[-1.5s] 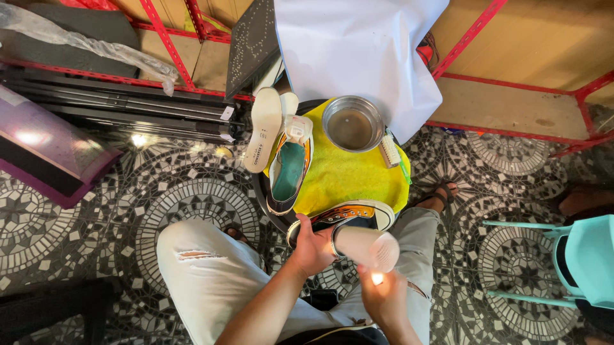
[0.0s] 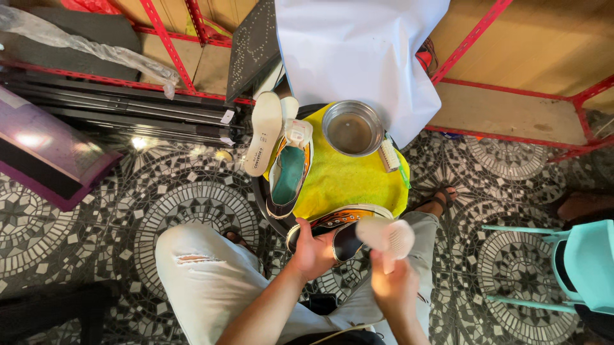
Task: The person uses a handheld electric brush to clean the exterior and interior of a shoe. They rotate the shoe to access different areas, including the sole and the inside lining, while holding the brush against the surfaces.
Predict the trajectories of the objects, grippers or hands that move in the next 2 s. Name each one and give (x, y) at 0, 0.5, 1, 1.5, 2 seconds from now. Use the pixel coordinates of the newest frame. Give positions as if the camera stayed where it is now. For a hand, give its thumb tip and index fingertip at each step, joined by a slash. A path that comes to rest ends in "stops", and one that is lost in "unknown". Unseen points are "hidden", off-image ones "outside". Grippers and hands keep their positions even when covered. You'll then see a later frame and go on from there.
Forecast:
pale pink handheld hair dryer: (387, 238) (376, 246) (382, 248) (401, 237) (411, 234)
right hand: (376, 253)/(382, 261) (372, 261)/(378, 272) (377, 263)/(385, 271) (390, 255)/(395, 271) (396, 249)/(405, 266)

